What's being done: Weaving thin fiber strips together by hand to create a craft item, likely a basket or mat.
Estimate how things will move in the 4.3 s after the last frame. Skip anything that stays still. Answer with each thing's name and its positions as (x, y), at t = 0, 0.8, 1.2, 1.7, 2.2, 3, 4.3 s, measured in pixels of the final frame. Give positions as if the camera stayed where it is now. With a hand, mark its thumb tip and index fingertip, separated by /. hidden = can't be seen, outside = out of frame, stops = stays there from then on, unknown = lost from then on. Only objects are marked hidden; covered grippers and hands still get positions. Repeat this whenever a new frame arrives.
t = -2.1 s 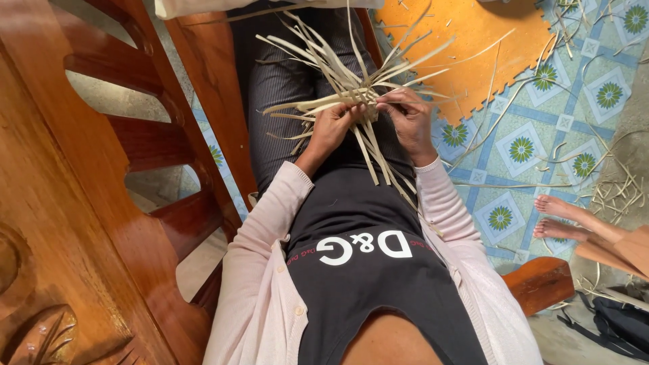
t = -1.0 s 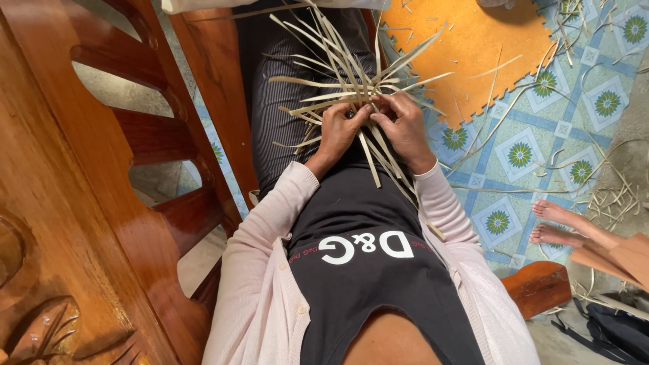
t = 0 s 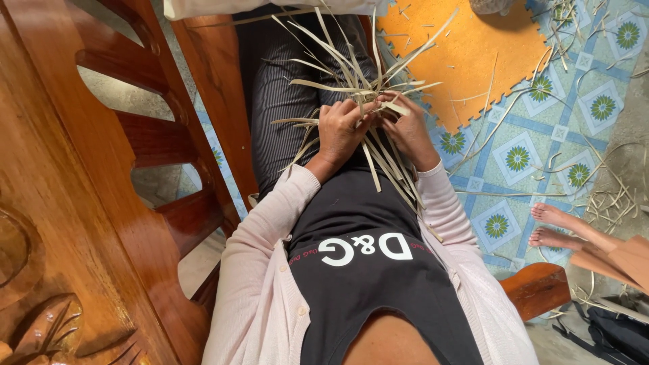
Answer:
partly woven fiber strip craft: (370, 101) (358, 106) (357, 107) (369, 105) (365, 99) (365, 105) (371, 108)
left hand: (371, 116)/(376, 107) (354, 88)/(360, 108) (339, 117)/(336, 124) (360, 111)/(353, 117) (360, 109)/(357, 111) (360, 110)/(363, 108) (367, 114)/(368, 107)
right hand: (377, 115)/(378, 96) (366, 121)/(363, 105) (373, 120)/(360, 107) (384, 110)/(385, 97) (366, 116)/(359, 113) (365, 125)/(363, 120) (371, 104)/(379, 99)

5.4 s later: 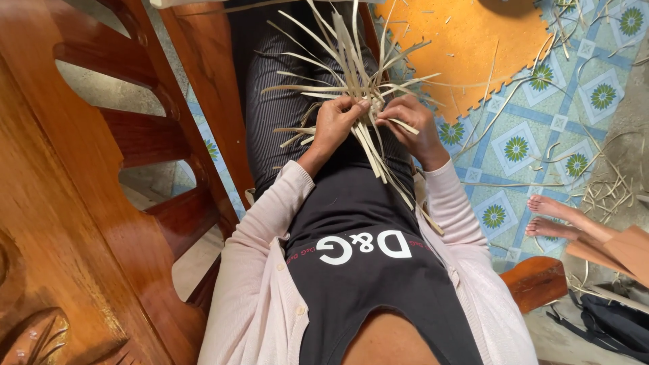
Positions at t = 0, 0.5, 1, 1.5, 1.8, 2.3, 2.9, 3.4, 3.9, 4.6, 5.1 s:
left hand: (370, 102)/(368, 109) (366, 97)/(365, 102) (375, 106)/(373, 111) (377, 107)/(372, 106) (373, 107)/(370, 103) (364, 97)/(357, 112) (351, 114)/(349, 114) (360, 107)/(354, 112) (361, 108)/(358, 108) (357, 111)/(361, 107) (369, 109)/(370, 106)
right hand: (374, 118)/(378, 115) (381, 107)/(381, 100) (386, 103)/(385, 94) (372, 109)/(371, 89) (371, 115)/(368, 99) (368, 114)/(366, 93) (373, 114)/(359, 102) (381, 117)/(362, 102) (369, 122)/(371, 103) (360, 120)/(362, 112) (370, 101)/(368, 102)

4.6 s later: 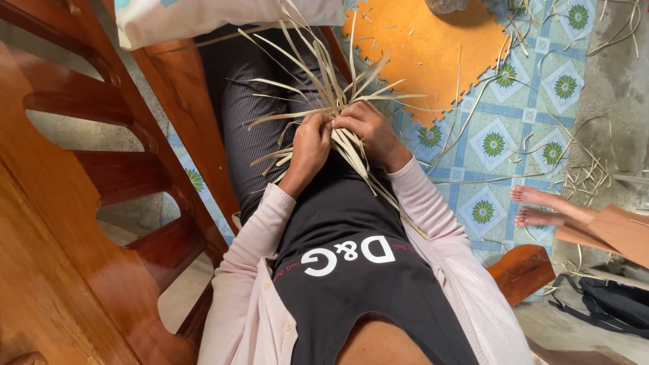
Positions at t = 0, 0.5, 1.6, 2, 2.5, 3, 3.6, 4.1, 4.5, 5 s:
left hand: (330, 124)/(333, 120) (340, 121)/(340, 118) (344, 121)/(343, 115) (342, 119)/(342, 113) (343, 120)/(342, 121) (347, 120)/(344, 122) (350, 122)/(346, 122) (349, 122)/(346, 126) (353, 122)/(348, 121) (339, 109)/(336, 132)
right hand: (332, 132)/(332, 125) (339, 113)/(337, 115) (336, 110)/(345, 104) (342, 110)/(348, 97) (347, 127)/(346, 125) (353, 119)/(343, 121) (343, 110)/(344, 104) (357, 130)/(350, 128) (348, 127)/(346, 114) (344, 128)/(338, 114)

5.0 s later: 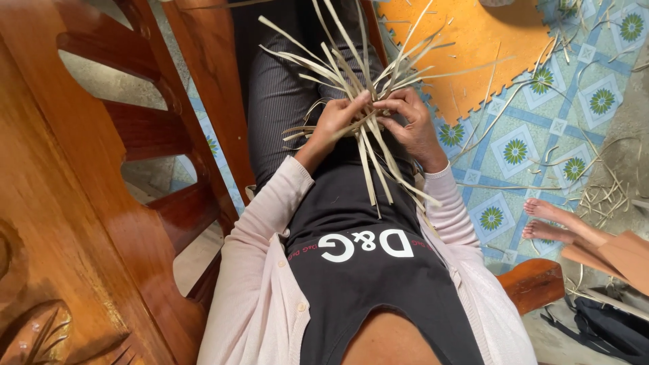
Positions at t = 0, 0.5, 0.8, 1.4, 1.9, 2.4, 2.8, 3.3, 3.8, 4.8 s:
left hand: (376, 95)/(367, 119) (371, 118)/(363, 118) (358, 114)/(355, 115) (368, 110)/(364, 111) (369, 111)/(366, 108) (368, 109)/(372, 104) (369, 107)/(372, 98) (374, 111)/(374, 107) (374, 106)/(373, 104) (379, 104)/(376, 99)
right hand: (377, 116)/(375, 100) (379, 115)/(370, 100) (380, 114)/(374, 99) (388, 119)/(386, 100) (367, 101)/(374, 98) (381, 120)/(369, 114) (370, 96)/(378, 88) (380, 99)/(374, 100) (374, 107)/(373, 107) (377, 109)/(381, 111)

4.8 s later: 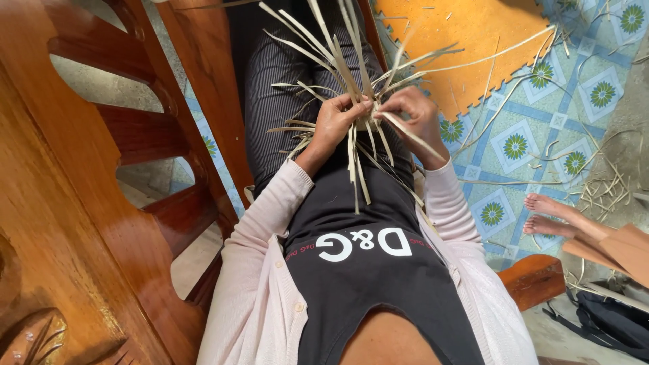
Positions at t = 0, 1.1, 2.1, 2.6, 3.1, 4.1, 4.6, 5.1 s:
partly woven fiber strip craft: (368, 107) (357, 106) (365, 108) (381, 105) (370, 118) (367, 105) (363, 105) (370, 105)
left hand: (378, 104)/(375, 99) (362, 84)/(369, 116) (364, 109)/(360, 109) (381, 109)/(374, 110) (371, 129)/(369, 125) (361, 107)/(360, 106) stops
right hand: (375, 110)/(379, 111) (363, 119)/(363, 100) (373, 122)/(363, 102) (387, 116)/(396, 100) (368, 143)/(369, 145) (365, 112)/(366, 106) (366, 113)/(364, 106) (365, 93)/(367, 92)

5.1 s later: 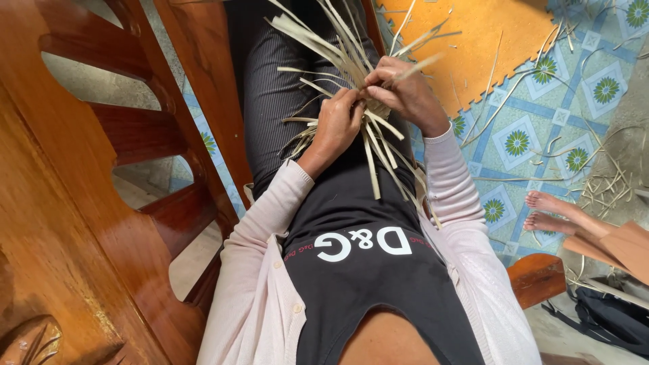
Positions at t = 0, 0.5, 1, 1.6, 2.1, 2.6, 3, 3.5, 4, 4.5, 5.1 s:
left hand: (361, 103)/(360, 105) (359, 98)/(367, 95) (366, 98)/(367, 92) (370, 100)/(370, 99) (369, 100)/(368, 95) (369, 104)/(373, 102) (368, 97)/(370, 96) (368, 92)/(362, 106) (377, 94)/(378, 103) (378, 98)/(364, 116) (386, 118)/(375, 119)
right hand: (366, 88)/(368, 87) (367, 110)/(362, 104) (361, 87)/(369, 85) (365, 85)/(365, 85) (370, 103)/(370, 98) (372, 86)/(369, 87) (369, 77)/(373, 80) (368, 99)/(370, 99) (372, 118)/(372, 104) (365, 131)/(364, 128) (381, 104)/(382, 94)

